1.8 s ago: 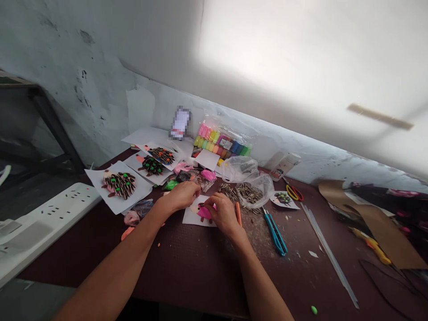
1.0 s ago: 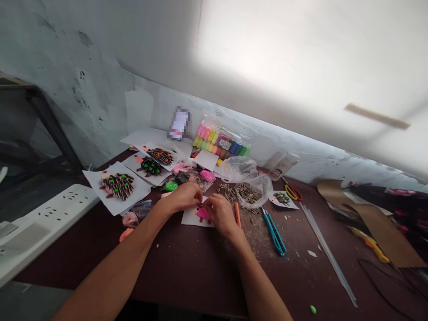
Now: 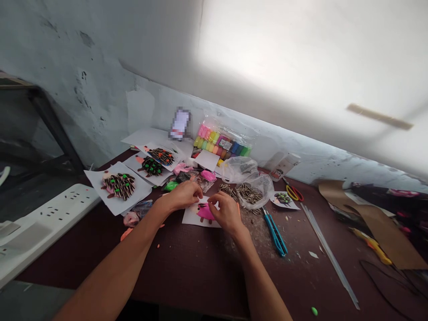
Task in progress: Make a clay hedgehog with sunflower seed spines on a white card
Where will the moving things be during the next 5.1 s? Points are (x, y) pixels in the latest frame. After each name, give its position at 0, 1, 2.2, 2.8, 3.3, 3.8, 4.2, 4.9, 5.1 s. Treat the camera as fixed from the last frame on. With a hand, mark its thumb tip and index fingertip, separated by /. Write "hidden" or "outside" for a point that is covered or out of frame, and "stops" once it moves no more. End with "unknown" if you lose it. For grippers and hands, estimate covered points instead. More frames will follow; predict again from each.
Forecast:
right hand: (211, 203)/(207, 204) (220, 188)/(217, 189) (208, 207)/(204, 210) (207, 207)/(203, 209) (207, 207)/(203, 210) (207, 207)/(203, 210) (215, 202)/(211, 205) (227, 196)/(224, 195) (228, 196)/(224, 195)

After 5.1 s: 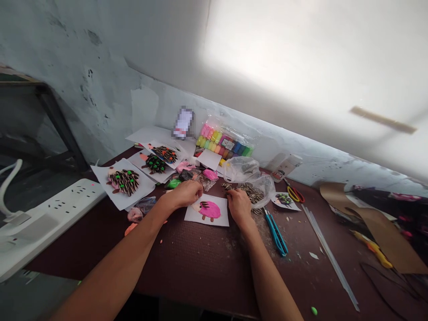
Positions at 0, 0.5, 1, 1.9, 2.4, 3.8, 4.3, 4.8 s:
striped sunflower seed: hidden hidden hidden hidden hidden hidden (230, 195) (207, 207)
right hand: (229, 195)/(225, 194) (231, 194)/(227, 194) (214, 205)/(211, 207) (208, 207)/(205, 210) (209, 207)/(206, 211) (228, 194)/(224, 195) (230, 196)/(227, 198) (209, 208)/(207, 211)

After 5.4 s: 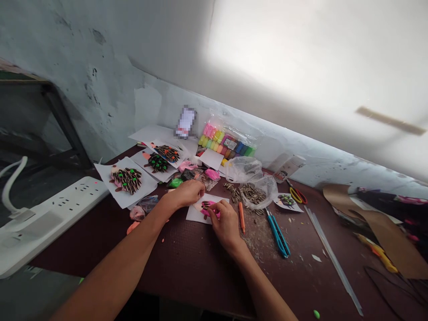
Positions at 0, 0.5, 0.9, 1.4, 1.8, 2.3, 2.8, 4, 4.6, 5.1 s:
striped sunflower seed: hidden hidden hidden hidden hidden (234, 195) (213, 209) (207, 210) (207, 211) (205, 213)
right hand: (209, 209)/(207, 212) (209, 209)/(207, 213) (209, 209)/(207, 214) (219, 203)/(216, 207) (239, 197)/(235, 198) (236, 197)/(234, 198) (216, 208)/(213, 210) (208, 211)/(206, 215) (208, 211)/(207, 215) (217, 207)/(214, 210)

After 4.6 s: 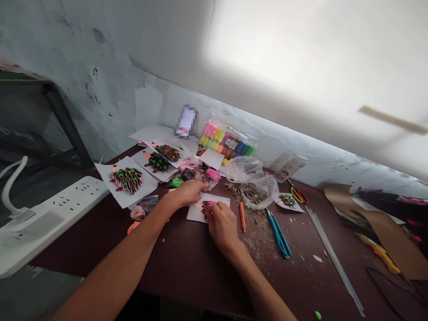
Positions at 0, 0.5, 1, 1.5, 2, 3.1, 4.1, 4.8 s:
striped sunflower seed: hidden hidden hidden (227, 184) (215, 193) (210, 202) stops
right hand: (208, 211)/(207, 215) (218, 206)/(215, 209) (233, 192)/(228, 192) (231, 187)/(228, 189) (222, 195)/(217, 194) (214, 200)/(208, 199) (216, 199)/(209, 197) (228, 185)/(223, 183)

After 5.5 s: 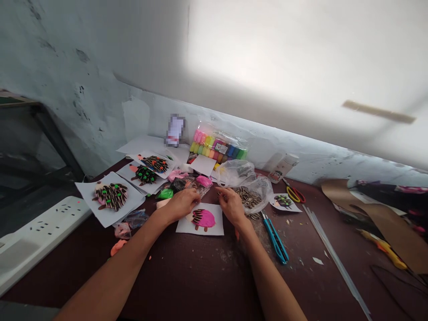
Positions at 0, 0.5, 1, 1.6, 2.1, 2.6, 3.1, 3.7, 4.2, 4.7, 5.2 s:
striped sunflower seed: (217, 190) (209, 204) (205, 211) (203, 212) (202, 212) (202, 212) (200, 213) hidden hidden hidden hidden
right hand: (221, 197)/(215, 191) (213, 205)/(209, 204) (209, 211)/(206, 212) (206, 210)/(202, 212) (206, 210)/(202, 211) (205, 209)/(200, 211) (215, 204)/(210, 205) (201, 206)/(197, 206) (208, 203)/(204, 204) (207, 207)/(202, 207) (203, 207)/(199, 208)

